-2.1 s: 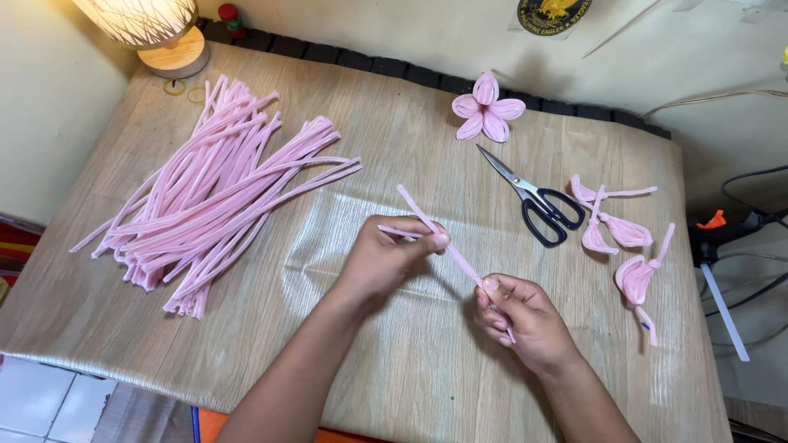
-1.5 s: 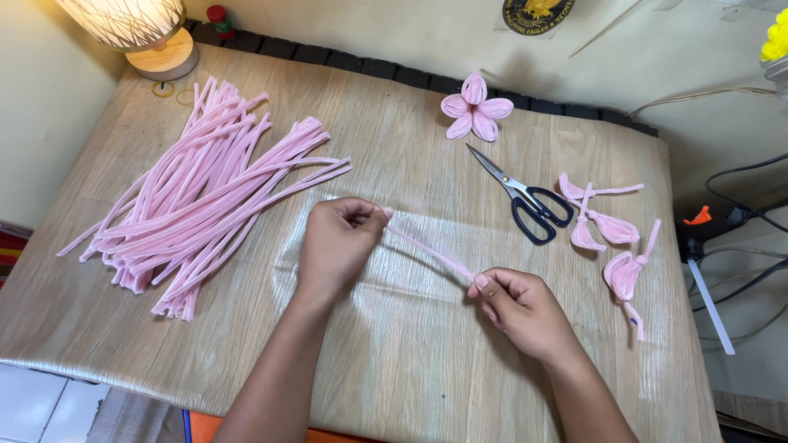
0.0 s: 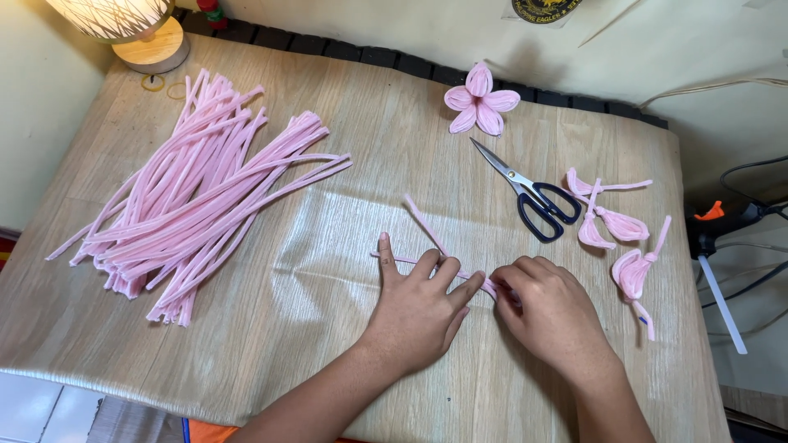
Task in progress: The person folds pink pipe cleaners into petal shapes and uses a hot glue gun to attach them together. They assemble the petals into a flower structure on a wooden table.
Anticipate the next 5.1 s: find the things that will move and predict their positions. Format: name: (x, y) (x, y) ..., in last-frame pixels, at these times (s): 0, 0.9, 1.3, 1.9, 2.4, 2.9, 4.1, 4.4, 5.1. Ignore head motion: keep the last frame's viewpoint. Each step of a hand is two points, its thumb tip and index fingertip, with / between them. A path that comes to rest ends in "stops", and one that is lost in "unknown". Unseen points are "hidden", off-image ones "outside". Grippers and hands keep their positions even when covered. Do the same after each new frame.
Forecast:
left hand: (467, 311)/(480, 273) (470, 320)/(477, 275) (474, 320)/(475, 274) (472, 330)/(483, 283) stops
right hand: (497, 291)/(496, 282) (509, 282)/(507, 281) (495, 293)/(500, 289) (502, 280)/(504, 276) (503, 276)/(503, 270) (498, 279)/(498, 273) (503, 291)/(491, 276) (514, 296)/(507, 292) (509, 284)/(502, 277)

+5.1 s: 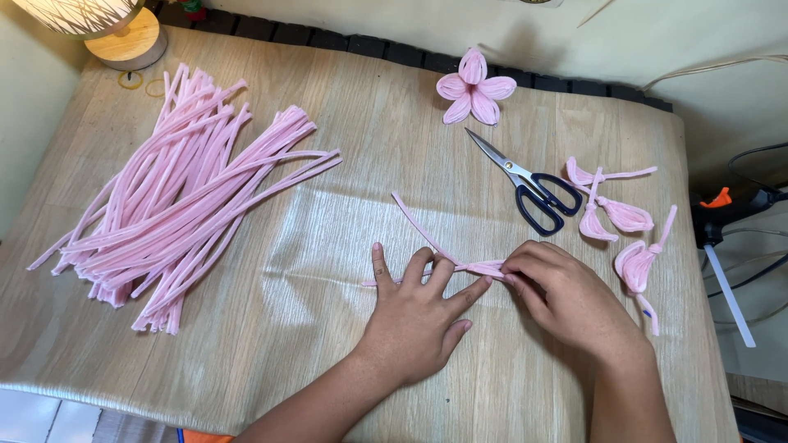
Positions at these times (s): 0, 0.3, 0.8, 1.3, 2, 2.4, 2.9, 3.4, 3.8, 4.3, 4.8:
left hand: (469, 326)/(487, 280) (471, 325)/(486, 279) (472, 323)/(494, 277) (472, 323)/(485, 283) (467, 331)/(481, 289) stops
right hand: (506, 281)/(499, 274) (501, 279)/(501, 278) (500, 280)/(498, 275) (500, 283)/(493, 272) (517, 304)/(491, 278) (524, 318)/(506, 284) (520, 304)/(503, 254) (512, 302)/(502, 273) (501, 266)/(501, 256) (502, 268)/(500, 258) (502, 292)/(489, 258)

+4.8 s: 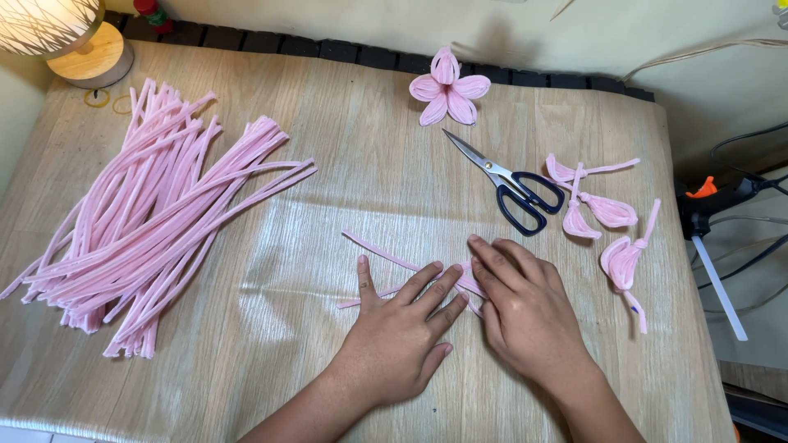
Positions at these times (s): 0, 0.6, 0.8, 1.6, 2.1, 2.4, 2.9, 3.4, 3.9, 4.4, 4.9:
pink pipe cleaner petal: (467, 278) (465, 274) (465, 273) (470, 282) (451, 284) (445, 278) (448, 296) (452, 293) stops
left hand: (451, 349)/(464, 296) (458, 345)/(466, 283) (469, 348)/(464, 282) (467, 349)/(463, 281) (452, 328)/(439, 286) (436, 306)/(425, 281) (436, 299)/(437, 287) (434, 317)/(445, 298) (426, 316)/(440, 300) (445, 313)/(436, 300) (472, 344)/(453, 292)
right hand: (486, 296)/(471, 262) (471, 332)/(470, 277) (472, 326)/(468, 281) (491, 303)/(482, 291) (478, 304)/(470, 293) (470, 306)/(464, 296) (467, 309)/(460, 304) (464, 303)/(456, 290) (463, 307)/(450, 296) (464, 312)/(460, 288) (482, 333)/(462, 288)

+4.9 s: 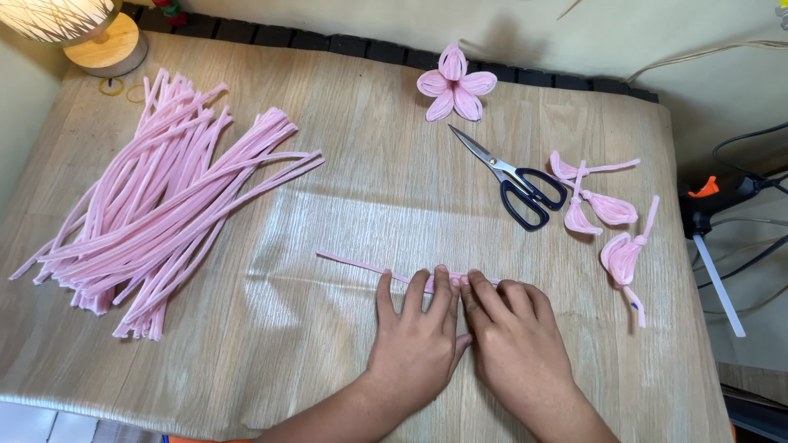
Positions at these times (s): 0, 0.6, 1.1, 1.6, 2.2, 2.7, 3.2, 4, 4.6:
left hand: (473, 335)/(455, 285) (478, 347)/(453, 280) (477, 345)/(453, 279) (477, 346)/(451, 279) (391, 300)/(414, 278) (397, 312)/(419, 281) (383, 303)/(400, 307) (415, 287)/(416, 292) (426, 293)/(429, 299)
right hand: (483, 325)/(465, 280) (474, 295)/(468, 273) (473, 291)/(466, 281) (469, 298)/(470, 288) (467, 291)/(474, 294) (467, 291)/(476, 294) (468, 292)/(477, 297) (468, 293)/(476, 297) (463, 304)/(473, 298)

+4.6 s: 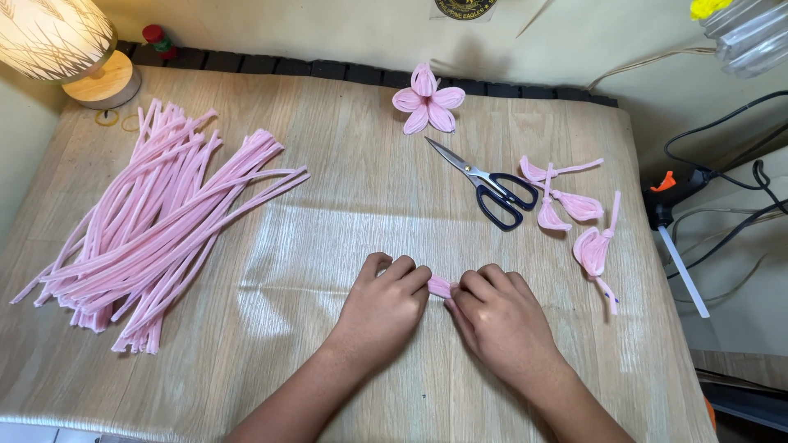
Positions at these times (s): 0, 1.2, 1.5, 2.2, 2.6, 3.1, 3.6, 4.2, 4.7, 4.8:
pink pipe cleaner petal: (440, 288) (417, 308) (412, 330) (429, 323) (452, 335) (452, 286) (437, 342) (449, 286) (442, 282) (441, 279)
left hand: (411, 294)/(414, 300) (427, 303)/(429, 304) (426, 318)/(422, 348) (435, 325)/(405, 344) (445, 345)/(459, 347) (431, 289)/(434, 281) (443, 343)/(459, 350) (437, 297)/(433, 298) (444, 290)/(447, 308) (443, 288)/(432, 311)
right hand: (445, 301)/(455, 296) (431, 310)/(436, 306) (425, 317)/(428, 315) (440, 315)/(441, 315) (462, 338)/(452, 332) (457, 294)/(455, 298) (448, 335)/(441, 335) (452, 291)/(450, 294) (448, 288)/(445, 289) (451, 284)/(447, 280)

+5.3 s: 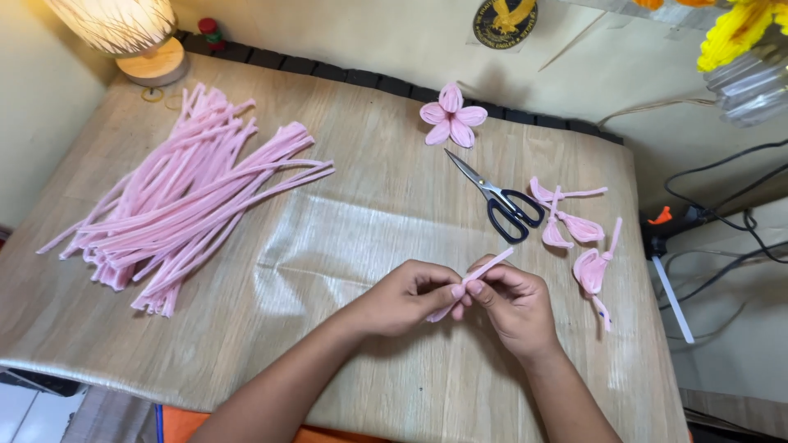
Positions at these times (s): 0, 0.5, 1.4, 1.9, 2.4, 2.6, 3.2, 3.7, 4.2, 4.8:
pink pipe cleaner petal: (458, 290) (457, 274) (455, 270) (453, 280) (463, 272) (443, 289) (444, 256) (466, 273) (465, 287) (465, 272)
left hand: (458, 289)/(472, 307) (451, 278)/(439, 290) (452, 280)/(442, 290) (454, 286)/(457, 286) (445, 280)/(443, 280) (451, 296)/(434, 313) (453, 276)/(464, 282) (455, 290)/(458, 306) (457, 302)/(452, 330) (454, 283)/(453, 307)
right hand: (464, 279)/(462, 287) (457, 280)/(458, 278) (457, 284)/(458, 275) (460, 284)/(459, 282) (461, 282)/(460, 281) (454, 290)/(452, 288) (448, 299)/(441, 282) (454, 291)/(451, 267) (465, 288)/(437, 282) (473, 263)/(455, 248)

